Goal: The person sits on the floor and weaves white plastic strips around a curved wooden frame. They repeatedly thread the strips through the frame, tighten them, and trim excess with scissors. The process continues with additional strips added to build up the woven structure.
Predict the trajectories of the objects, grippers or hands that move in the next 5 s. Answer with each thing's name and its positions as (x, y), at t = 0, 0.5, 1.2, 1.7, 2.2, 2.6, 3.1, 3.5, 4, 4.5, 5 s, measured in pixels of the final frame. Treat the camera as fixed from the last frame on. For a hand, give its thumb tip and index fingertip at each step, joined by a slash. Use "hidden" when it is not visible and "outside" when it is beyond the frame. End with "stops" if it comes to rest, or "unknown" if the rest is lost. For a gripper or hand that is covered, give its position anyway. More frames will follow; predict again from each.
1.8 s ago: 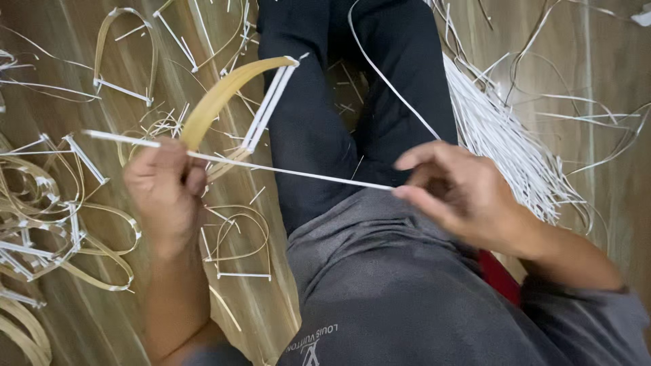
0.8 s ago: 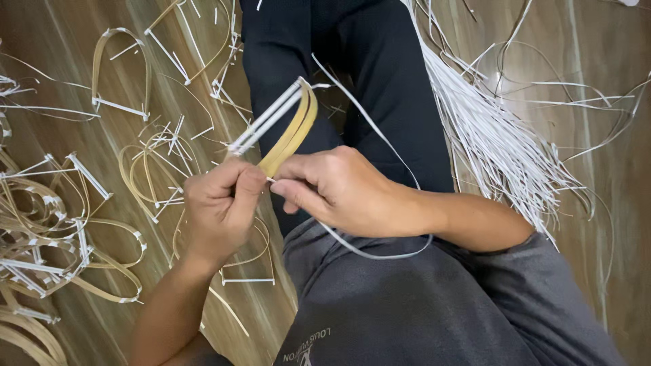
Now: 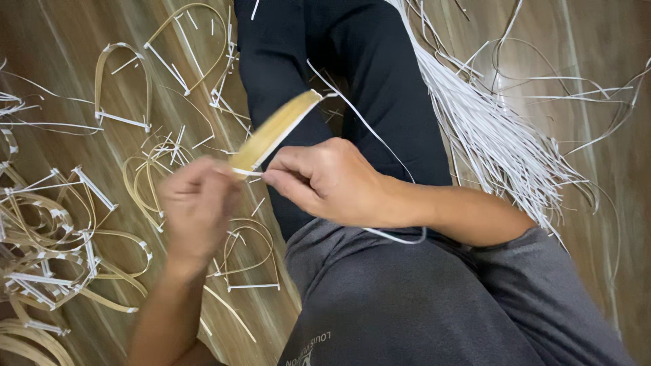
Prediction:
curved wooden frame with white crossbars: (271, 132) (326, 159) (205, 164) (218, 105) (243, 115) (77, 48) (226, 110) (249, 126) (276, 145) (189, 161) (224, 111)
long white plastic strip: (407, 240) (246, 144) (228, 160) (106, 51) (194, 61) (219, 158) (338, 231) (343, 229) (185, 142) (195, 143) (214, 112)
left hand: (222, 167)/(234, 183) (265, 179)/(279, 196) (259, 191)/(268, 190) (180, 129)/(196, 147) (201, 152)/(211, 170) (54, 65)/(81, 91) (201, 135)/(209, 147) (216, 150)/(230, 163) (217, 185)/(242, 185) (279, 183)/(267, 195) (199, 154)/(207, 159)
right hand: (273, 182)/(274, 176) (229, 115)/(228, 108) (263, 199)/(256, 148) (228, 220)/(220, 219) (246, 179)/(239, 175) (296, 232)/(283, 222) (279, 179)/(267, 139) (269, 174)/(264, 186) (161, 118)/(158, 109) (237, 186)/(231, 158) (258, 176)/(255, 170)

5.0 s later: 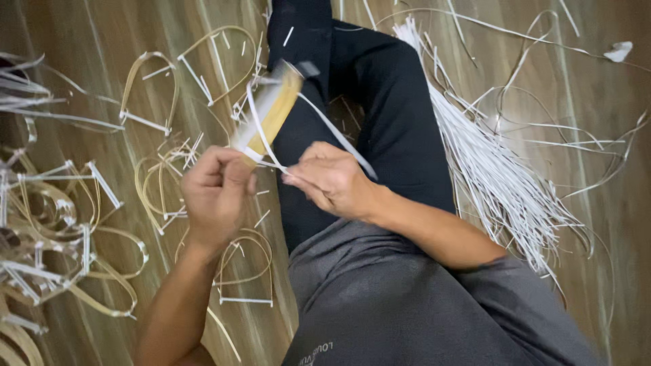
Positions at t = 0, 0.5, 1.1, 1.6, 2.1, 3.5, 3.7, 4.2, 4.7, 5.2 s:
curved wooden frame with white crossbars: (269, 124) (117, 52) (290, 139) (290, 149) (289, 105) (287, 133) (269, 111) (265, 107) (247, 89) (261, 99)
long white plastic strip: (260, 124) (243, 150) (371, 244) (290, 101) (334, 133) (343, 215) (293, 162) (274, 172) (226, 165) (300, 182)
left hand: (242, 159)/(246, 165) (102, 69)/(116, 91) (269, 179)/(265, 178) (247, 184)/(262, 182) (262, 175)/(269, 168) (258, 155)/(263, 166) (240, 131)/(249, 144) (241, 127)/(253, 137) (220, 123)/(228, 129) (230, 115)/(234, 131)
right hand: (289, 185)/(288, 178) (328, 268)/(324, 257) (290, 182)/(285, 190) (262, 176)/(257, 159) (281, 201)/(278, 187) (262, 137)/(258, 158) (202, 94)/(200, 105) (280, 157)/(270, 132) (262, 169)/(266, 164) (316, 234)/(311, 229)

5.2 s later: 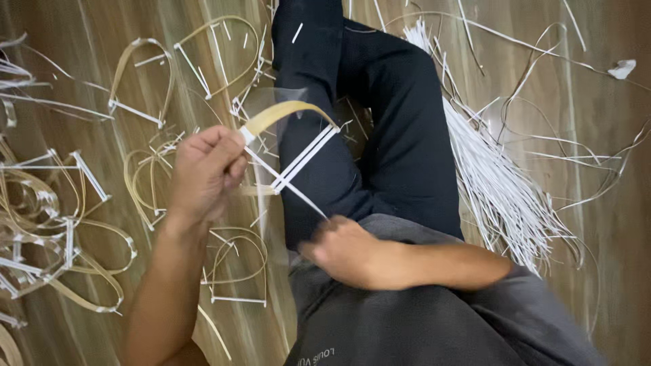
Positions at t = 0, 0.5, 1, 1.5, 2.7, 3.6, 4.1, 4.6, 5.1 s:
curved wooden frame with white crossbars: (269, 118) (271, 122) (292, 135) (271, 110) (283, 115) (294, 111) (296, 116) (279, 92) (282, 106)
long white plastic strip: (303, 198) (375, 165) (402, 154) (221, 119) (239, 93) (274, 72) (348, 109) (305, 164) (262, 93)
left hand: (236, 134)/(240, 150) (247, 141)/(244, 159) (274, 159)/(268, 168) (241, 136)/(251, 148) (240, 133)/(254, 137) (285, 131)/(273, 118) (279, 135)/(272, 117) (264, 105)/(253, 91) (274, 117)/(258, 101)
right hand: (318, 252)/(312, 246) (469, 259)/(450, 214) (290, 177)/(290, 187) (210, 104)/(209, 99) (272, 132)/(266, 132) (289, 163)/(282, 153) (300, 168)/(289, 158) (324, 278)/(307, 270) (241, 82)/(227, 68)

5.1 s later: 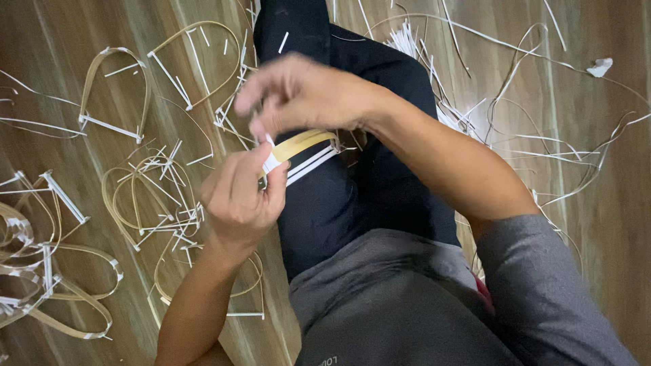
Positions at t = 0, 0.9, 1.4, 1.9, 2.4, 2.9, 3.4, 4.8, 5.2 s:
curved wooden frame with white crossbars: (289, 148) (271, 173) (293, 167) (312, 164) (307, 157) (300, 159) (291, 156) (299, 165) (297, 166)
long white plastic strip: (270, 140) (266, 119) (320, 180) (301, 217) (275, 208) (266, 218) (305, 130) (256, 230) (263, 210)
left hand: (280, 158)/(265, 147) (287, 162)/(280, 147) (262, 180)/(260, 199) (275, 176)/(282, 198) (269, 173)/(283, 183) (261, 172)/(277, 182) (254, 174)/(265, 178) (260, 183)/(273, 194) (259, 184)/(271, 191)
right hand: (249, 133)/(231, 116) (301, 181)/(293, 128) (320, 216)/(321, 212) (291, 277)/(278, 279) (274, 270)/(264, 277) (279, 281)/(272, 288) (270, 208)/(263, 205) (262, 326)/(264, 331) (269, 261)/(260, 260)

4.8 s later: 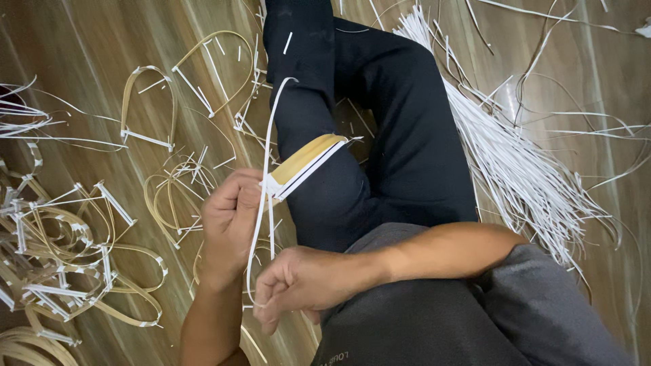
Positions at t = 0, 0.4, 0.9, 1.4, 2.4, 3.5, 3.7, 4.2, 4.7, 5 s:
curved wooden frame with white crossbars: (293, 165) (292, 166) (286, 172) (283, 172) (253, 199) (316, 213) (358, 263) (335, 257) (250, 235) (305, 247)
long white plastic strip: (256, 229) (269, 208) (348, 210) (278, 246) (209, 163) (471, 304) (473, 362) (363, 318) (378, 193) (393, 135)
left hand: (255, 184)/(269, 194) (255, 185)/(269, 191) (270, 197)/(256, 183) (262, 188)/(248, 176) (270, 195)/(238, 187) (301, 228)/(286, 227) (335, 271)/(326, 277) (317, 268)/(301, 269) (238, 257)/(219, 261) (286, 268)/(265, 266)
right hand: (262, 319)/(266, 324) (276, 258)/(269, 257) (276, 212)/(275, 213) (309, 232)/(296, 217) (229, 180)/(195, 140) outside (412, 345)/(387, 291) (380, 330)/(376, 300) (473, 194)/(469, 171) (449, 241)/(447, 229)

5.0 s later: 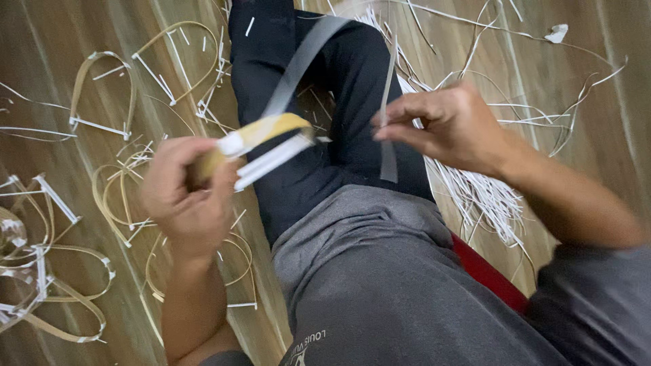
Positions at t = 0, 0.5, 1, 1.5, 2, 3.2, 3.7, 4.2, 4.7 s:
curved wooden frame with white crossbars: (252, 134) (321, 164) (306, 171) (312, 173) (293, 151) (300, 147) (307, 147) stops
long white plastic strip: (331, 25) (258, 169) (444, 261) (463, 172) (235, 288) (200, 283) (184, 326) (226, 322) (231, 340)
left hand: (233, 157)/(211, 147) (297, 176)/(292, 160) (302, 180)/(291, 163) (304, 183)/(295, 165) (281, 169)/(271, 158) (296, 162)/(279, 151) (302, 168)/(288, 151) (299, 164)/(285, 151) (297, 166)/(285, 154)
right hand: (386, 134)/(385, 126) (295, 72)/(292, 52) (298, 148)/(287, 122) (304, 153)/(298, 129) (312, 162)/(307, 156) (312, 171)/(300, 152) (312, 171)/(301, 148) (320, 165)/(316, 157) (316, 164)/(320, 157)

